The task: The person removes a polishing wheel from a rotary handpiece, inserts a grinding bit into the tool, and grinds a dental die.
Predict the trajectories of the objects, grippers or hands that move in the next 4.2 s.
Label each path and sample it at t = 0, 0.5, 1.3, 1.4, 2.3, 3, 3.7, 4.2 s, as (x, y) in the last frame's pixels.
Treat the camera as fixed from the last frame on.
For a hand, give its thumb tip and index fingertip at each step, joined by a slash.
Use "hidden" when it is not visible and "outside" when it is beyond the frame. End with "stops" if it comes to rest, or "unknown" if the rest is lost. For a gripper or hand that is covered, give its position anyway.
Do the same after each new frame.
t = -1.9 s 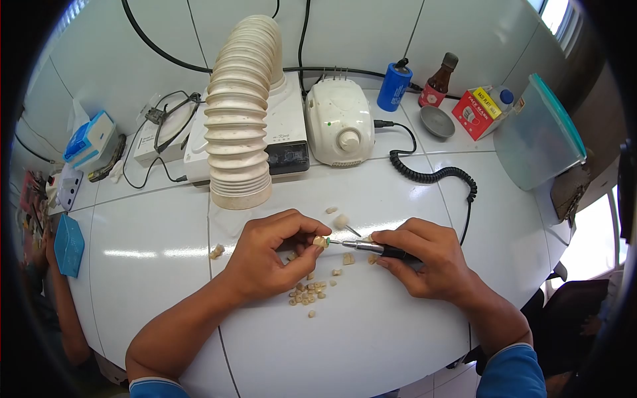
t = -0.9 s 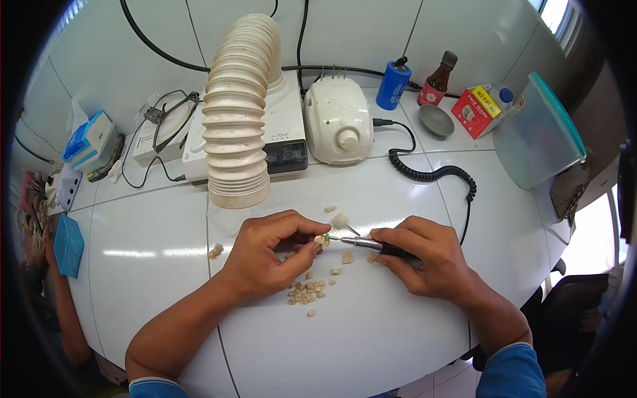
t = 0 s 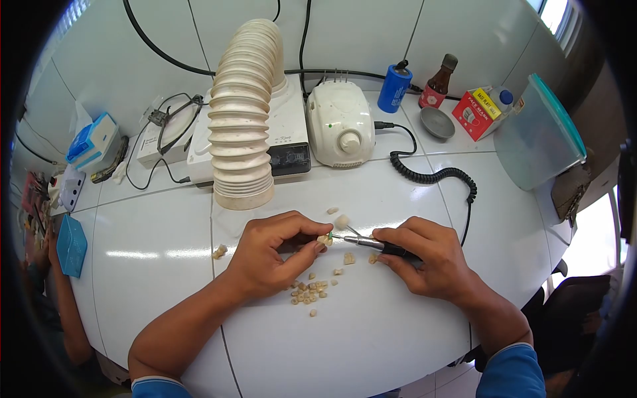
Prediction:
silver and black rotary handpiece: (383, 246) (384, 246) (384, 247) (387, 244) (387, 214) (388, 230) (386, 237) (385, 236)

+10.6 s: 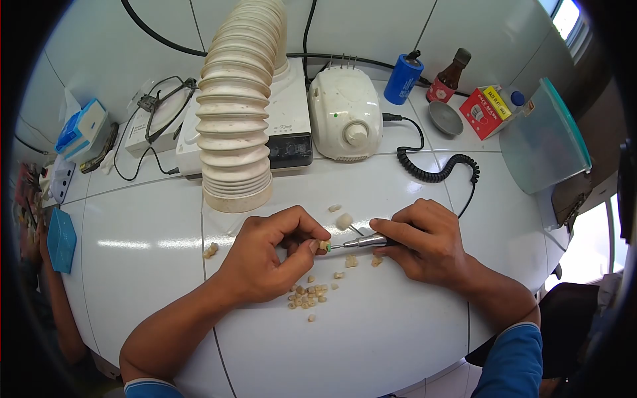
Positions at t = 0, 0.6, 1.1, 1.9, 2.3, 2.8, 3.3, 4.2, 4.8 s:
right hand: (381, 250)/(375, 226) (381, 251)/(377, 228) (383, 250)/(379, 227) (382, 246)/(380, 223) (386, 245)/(385, 220) (383, 246)/(384, 222) (383, 246)/(384, 222) (386, 245)/(385, 217) (384, 246)/(380, 218)

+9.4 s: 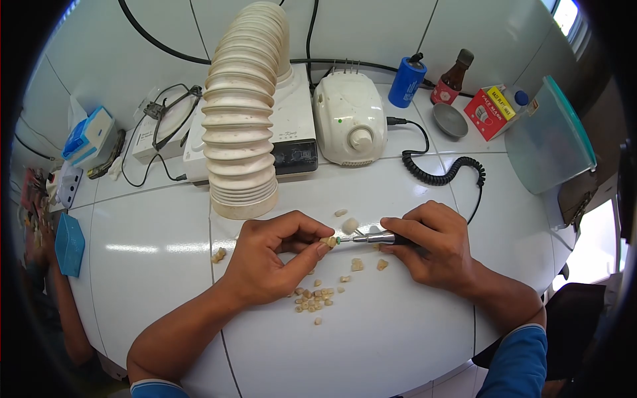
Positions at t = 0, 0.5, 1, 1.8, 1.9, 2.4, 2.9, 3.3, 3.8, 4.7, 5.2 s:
left hand: (321, 245)/(327, 235) (322, 245)/(322, 238) (319, 251)/(320, 240) (323, 255)/(321, 244) (320, 253)/(320, 243) (321, 253)/(321, 243) (316, 253)/(320, 242) (321, 254)/(322, 243) (319, 255)/(322, 243) (315, 249)/(317, 241) (319, 248)/(314, 242)

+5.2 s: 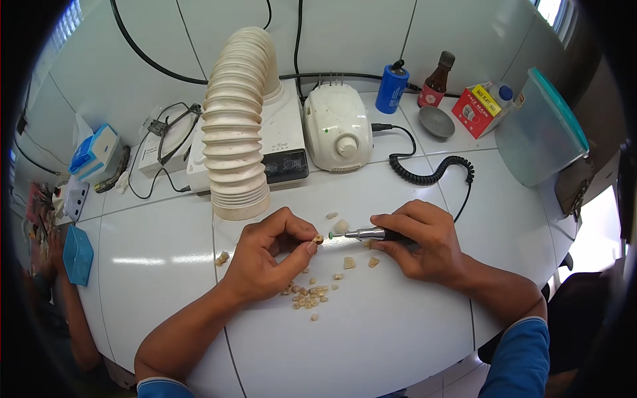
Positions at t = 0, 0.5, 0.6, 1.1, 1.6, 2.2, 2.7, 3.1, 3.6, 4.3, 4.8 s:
left hand: (312, 247)/(306, 242) (317, 248)/(319, 230) (316, 248)/(321, 233) (318, 246)/(315, 236) stops

